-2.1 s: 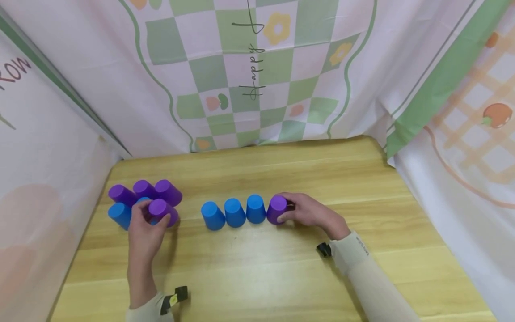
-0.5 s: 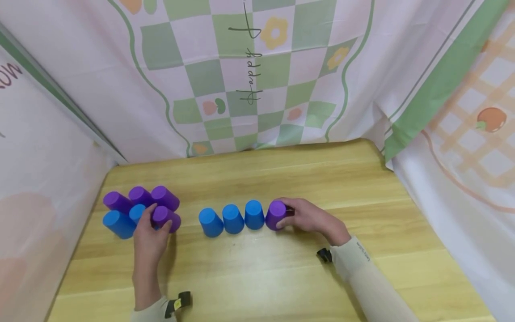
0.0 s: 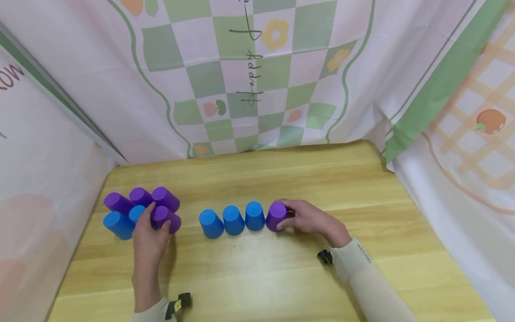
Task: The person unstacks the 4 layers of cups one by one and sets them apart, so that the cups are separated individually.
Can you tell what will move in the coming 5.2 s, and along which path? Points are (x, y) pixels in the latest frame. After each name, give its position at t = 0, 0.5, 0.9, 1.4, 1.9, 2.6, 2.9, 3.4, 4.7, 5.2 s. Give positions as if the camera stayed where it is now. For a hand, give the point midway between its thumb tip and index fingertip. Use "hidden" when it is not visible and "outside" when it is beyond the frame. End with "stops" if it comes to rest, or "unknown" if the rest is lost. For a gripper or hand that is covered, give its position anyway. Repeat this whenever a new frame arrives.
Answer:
blue plastic cup: (211, 224) (211, 224) (211, 224) (211, 224) (211, 223) (210, 223) (210, 223) (200, 229) (140, 261) (121, 256)
left hand: (171, 212) (177, 204) (211, 209) (224, 218) (222, 218) (222, 221) (222, 220) (212, 226) (150, 257) (128, 252)

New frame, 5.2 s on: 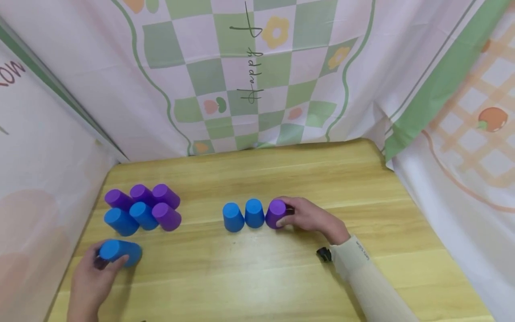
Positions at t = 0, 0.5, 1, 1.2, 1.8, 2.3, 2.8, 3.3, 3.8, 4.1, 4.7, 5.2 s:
blue plastic cup: (121, 252) (115, 251) (112, 249) (112, 249) (111, 248) (99, 242) stops
blue plastic cup: (233, 217) (233, 217) (233, 217) (233, 217) (233, 217) (233, 217) (233, 217) (233, 217) (233, 217) (233, 217) (233, 217) (219, 220)
left hand: (129, 249) (120, 247) (115, 245) (114, 244) (108, 242) (89, 237) (123, 224) (169, 214) (223, 204) (237, 203) (243, 209) (229, 209)

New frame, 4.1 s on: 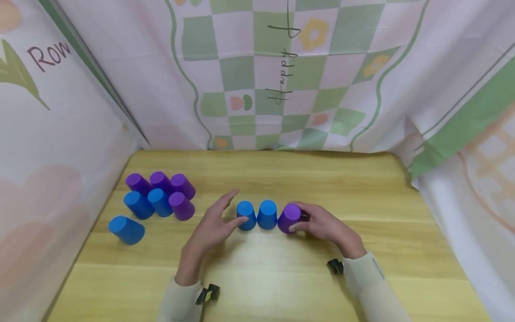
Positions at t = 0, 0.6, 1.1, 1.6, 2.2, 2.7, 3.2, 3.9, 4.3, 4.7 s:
blue plastic cup: (245, 215) (246, 217) (233, 218) (206, 217) (188, 220) (172, 225) (158, 229) (153, 229) stops
left hand: (253, 204) (259, 210) (245, 209) (217, 208) (198, 210) (180, 215) (166, 220) (160, 220) stops

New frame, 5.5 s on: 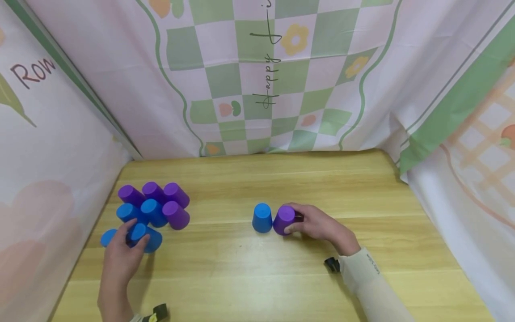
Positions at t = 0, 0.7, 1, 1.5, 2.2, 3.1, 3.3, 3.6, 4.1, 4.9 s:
left hand: (151, 227) (147, 221) (152, 216) (178, 209) (221, 207) (269, 210) (275, 211) (278, 211) (278, 211) (271, 212)

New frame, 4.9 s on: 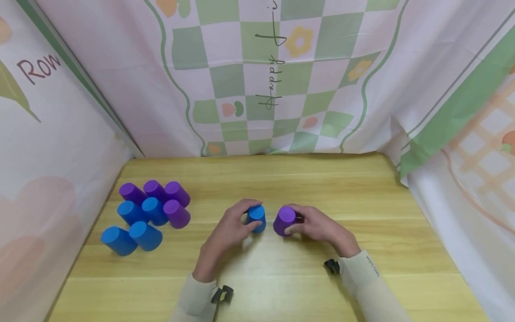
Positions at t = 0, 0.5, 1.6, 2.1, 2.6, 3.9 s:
blue plastic cup: (257, 218) (243, 215) (197, 220) (186, 224) (173, 233) (172, 236)
left hand: (272, 212) (258, 210) (210, 211) (196, 215) (185, 223) (184, 224)

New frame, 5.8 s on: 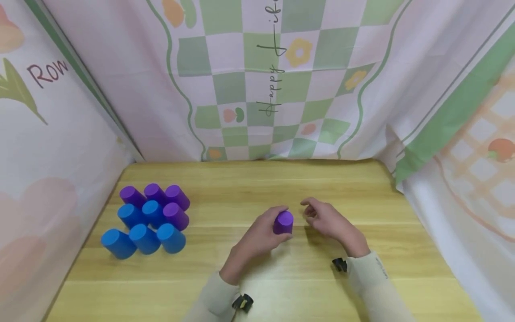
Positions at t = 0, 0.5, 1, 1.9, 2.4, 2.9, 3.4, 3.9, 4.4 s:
purple plastic cup: (283, 224) (279, 224) (245, 213) (202, 202) stops
left hand: (300, 220) (294, 220) (258, 208) (214, 198) (212, 198) (213, 192) (224, 191) (219, 187) unknown
right hand: (313, 211) (312, 216) (309, 217) (307, 217) (306, 218) (305, 208) (315, 185) (331, 186) unknown

